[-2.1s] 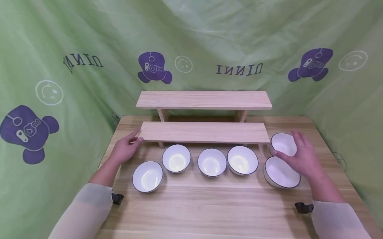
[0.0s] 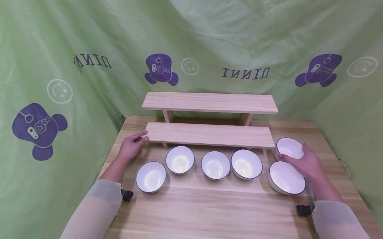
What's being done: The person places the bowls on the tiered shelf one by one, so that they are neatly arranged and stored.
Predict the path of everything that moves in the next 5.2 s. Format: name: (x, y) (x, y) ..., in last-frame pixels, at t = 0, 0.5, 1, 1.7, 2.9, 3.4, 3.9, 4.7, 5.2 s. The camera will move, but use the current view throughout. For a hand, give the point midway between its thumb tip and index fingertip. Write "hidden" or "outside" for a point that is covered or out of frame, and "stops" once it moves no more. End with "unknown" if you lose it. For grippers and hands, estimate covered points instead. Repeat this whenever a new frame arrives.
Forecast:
white bowl with dark rim: (289, 150) (293, 146) (292, 140) (284, 133) (256, 118) (243, 111) (232, 105) (211, 100) (204, 99)
right hand: (297, 149) (299, 145) (299, 139) (289, 130) (261, 114) (247, 107) (235, 101) (214, 96) (206, 95)

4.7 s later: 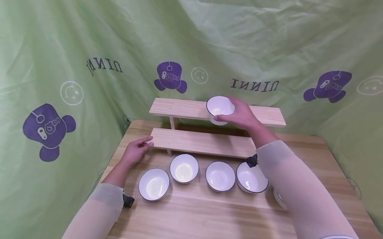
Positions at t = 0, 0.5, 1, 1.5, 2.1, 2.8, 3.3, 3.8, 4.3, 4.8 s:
white bowl with dark rim: (220, 109) (212, 107) (212, 107) (210, 106) (192, 104) (185, 101) stops
right hand: (223, 105) (215, 103) (216, 103) (212, 106) (196, 103) (187, 101) (190, 100) (198, 100) (207, 104) (219, 111)

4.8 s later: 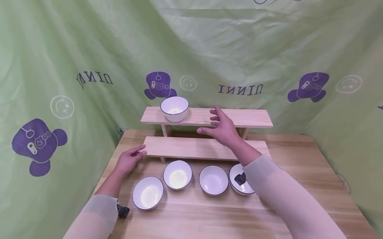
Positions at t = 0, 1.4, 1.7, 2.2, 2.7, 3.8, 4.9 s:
right hand: (207, 116) (248, 133) (252, 138) (260, 144) (269, 156) (285, 180) (292, 193)

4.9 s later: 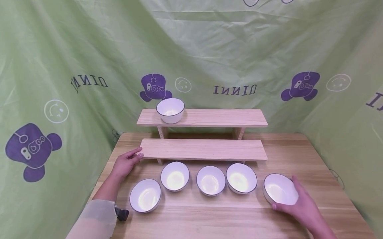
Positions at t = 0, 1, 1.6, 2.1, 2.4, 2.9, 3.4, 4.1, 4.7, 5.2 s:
white bowl with dark rim: (280, 191) (282, 180) (277, 168) (272, 161) (268, 157) (262, 152) (256, 146) (244, 135) (236, 128) (225, 124)
right hand: (287, 191) (288, 181) (284, 169) (278, 161) (274, 157) (269, 151) (259, 146) (249, 134) (240, 126) (230, 123)

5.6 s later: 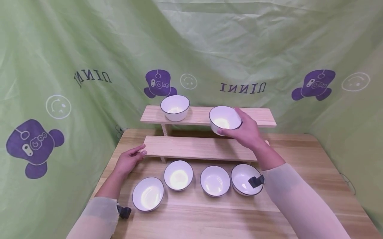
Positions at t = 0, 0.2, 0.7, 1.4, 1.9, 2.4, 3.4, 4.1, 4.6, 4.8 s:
white bowl with dark rim: (225, 120) (222, 118) (214, 113) (209, 109) stops
right hand: (228, 118) (225, 116) (217, 111) (212, 107) (213, 105) (220, 107) (235, 117) (247, 127) (250, 139) (252, 143)

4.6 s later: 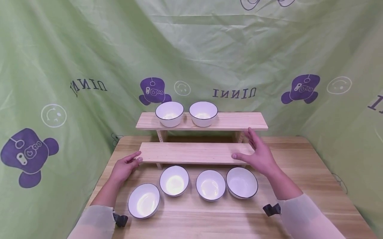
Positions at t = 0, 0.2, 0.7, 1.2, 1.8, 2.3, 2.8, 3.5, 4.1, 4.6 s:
white bowl with dark rim: (242, 183) (242, 183) (242, 183) (242, 183) (242, 183) (242, 183) (242, 183) (242, 182) (247, 177) (248, 171)
right hand: (242, 141) (244, 145) (249, 155) (250, 166) (251, 173) (248, 180) (246, 184) (246, 183) (251, 178) (252, 171)

